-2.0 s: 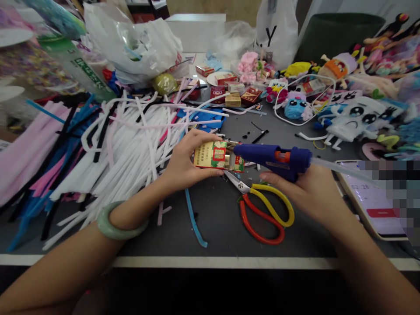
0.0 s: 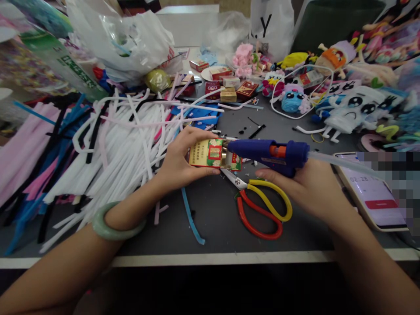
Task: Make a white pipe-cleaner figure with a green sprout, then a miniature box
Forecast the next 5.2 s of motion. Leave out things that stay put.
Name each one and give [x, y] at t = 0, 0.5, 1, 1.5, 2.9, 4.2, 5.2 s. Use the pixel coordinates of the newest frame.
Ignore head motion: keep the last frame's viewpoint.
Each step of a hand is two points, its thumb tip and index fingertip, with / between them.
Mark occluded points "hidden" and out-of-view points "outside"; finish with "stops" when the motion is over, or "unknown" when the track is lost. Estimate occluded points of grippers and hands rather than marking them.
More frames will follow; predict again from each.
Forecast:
blue hot glue gun: [279, 153] [274, 160] [283, 153] [276, 160] [280, 161] [280, 154] [285, 118]
right hand: [255, 168]/[270, 174] [253, 177]/[262, 175] [256, 169]/[266, 171] [257, 176]/[262, 173] [260, 175]/[265, 172] [275, 156]/[279, 154] [276, 125]/[280, 117]

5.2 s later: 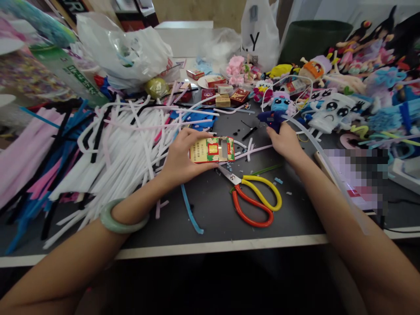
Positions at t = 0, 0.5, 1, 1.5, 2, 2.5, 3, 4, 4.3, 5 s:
red and yellow cigarette box: [212, 150] [210, 148] [212, 151] [213, 155] [215, 156] [215, 155] [215, 156] [218, 160] stops
left hand: [220, 166]/[214, 137] [219, 163]/[210, 136] [220, 164]/[213, 137] [220, 165]/[214, 139] [221, 166]/[216, 141] [220, 164]/[216, 141] [219, 164]/[217, 143] [222, 169]/[224, 151] [222, 169]/[225, 152] [224, 169]/[226, 154]
right hand: [266, 127]/[269, 120] [278, 154]/[293, 138] [229, 175]/[226, 162] [213, 178]/[216, 152] [213, 177]/[217, 161] [215, 184]/[217, 160] [216, 177]/[218, 162] [222, 164]/[226, 168] [222, 165]/[226, 169] [223, 165]/[225, 165]

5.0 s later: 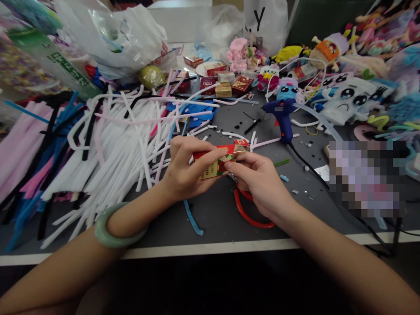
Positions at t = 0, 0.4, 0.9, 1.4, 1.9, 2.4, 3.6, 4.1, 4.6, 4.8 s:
right hand: [223, 163]/[225, 163] [224, 164]/[227, 166] [227, 162]/[233, 168] [224, 173]/[224, 167] [222, 174]/[241, 182] [222, 176]/[230, 180] [222, 173]/[244, 183] [221, 170]/[234, 181] [222, 169]/[236, 179] [222, 168]/[233, 175]

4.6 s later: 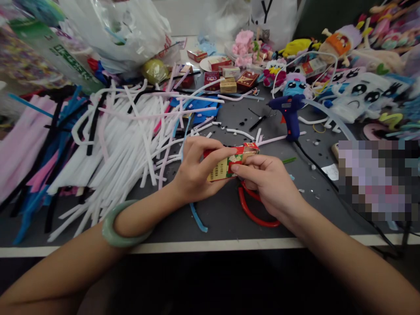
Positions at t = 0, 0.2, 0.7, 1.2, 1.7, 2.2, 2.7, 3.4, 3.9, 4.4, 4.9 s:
red and yellow cigarette box: [231, 162] [231, 162] [230, 162] [226, 157] [225, 155] [224, 155] [228, 160] [232, 162] [232, 161] [231, 160] [228, 156]
left hand: [232, 168]/[235, 152] [232, 169]/[234, 152] [233, 170]/[235, 151] [234, 168]/[228, 142] [230, 164]/[226, 140] [230, 164]/[225, 140] [233, 169]/[234, 150] [231, 169]/[237, 158] [231, 169]/[235, 155] [230, 168]/[235, 151] [229, 164]/[230, 144]
right hand: [229, 166]/[242, 176] [229, 165]/[239, 173] [232, 160]/[235, 164] [234, 160]/[235, 154] [233, 161]/[235, 154] [228, 167]/[232, 154] [231, 163]/[234, 168] [236, 163]/[239, 171] [229, 170]/[233, 171] [225, 174]/[226, 172] [222, 178]/[224, 171]

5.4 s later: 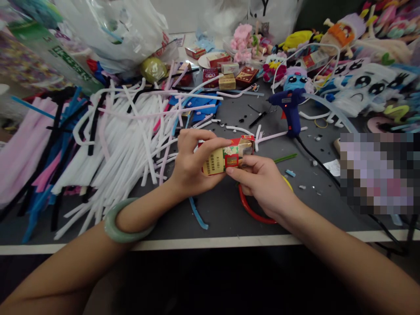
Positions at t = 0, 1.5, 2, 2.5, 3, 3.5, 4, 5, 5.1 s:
red and yellow cigarette box: [228, 156] [220, 147] [221, 149] [221, 149] [226, 158] [229, 159] [229, 157] [231, 161] [231, 161]
left hand: [229, 162]/[230, 143] [227, 160]/[218, 132] [227, 161]/[219, 133] [228, 162]/[219, 133] [233, 168]/[229, 140] [234, 171]/[232, 147] stops

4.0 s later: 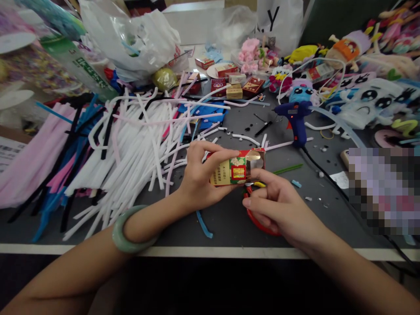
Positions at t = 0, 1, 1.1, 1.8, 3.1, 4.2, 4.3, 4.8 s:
red and yellow cigarette box: [237, 167] [238, 170] [238, 171] [239, 171] [250, 168] [241, 177] stops
left hand: [242, 179]/[238, 153] [243, 181]/[239, 154] [243, 181]/[239, 155] [243, 182]/[239, 155] [243, 184]/[242, 166] [238, 182]/[242, 172] [239, 183]/[243, 173] [243, 191]/[249, 170]
right hand: [240, 203]/[235, 180] [242, 183]/[238, 185] [243, 182]/[239, 186] [245, 181]/[240, 187] [254, 179]/[249, 188] [248, 182]/[258, 197] [250, 182]/[258, 195] [248, 181]/[247, 183]

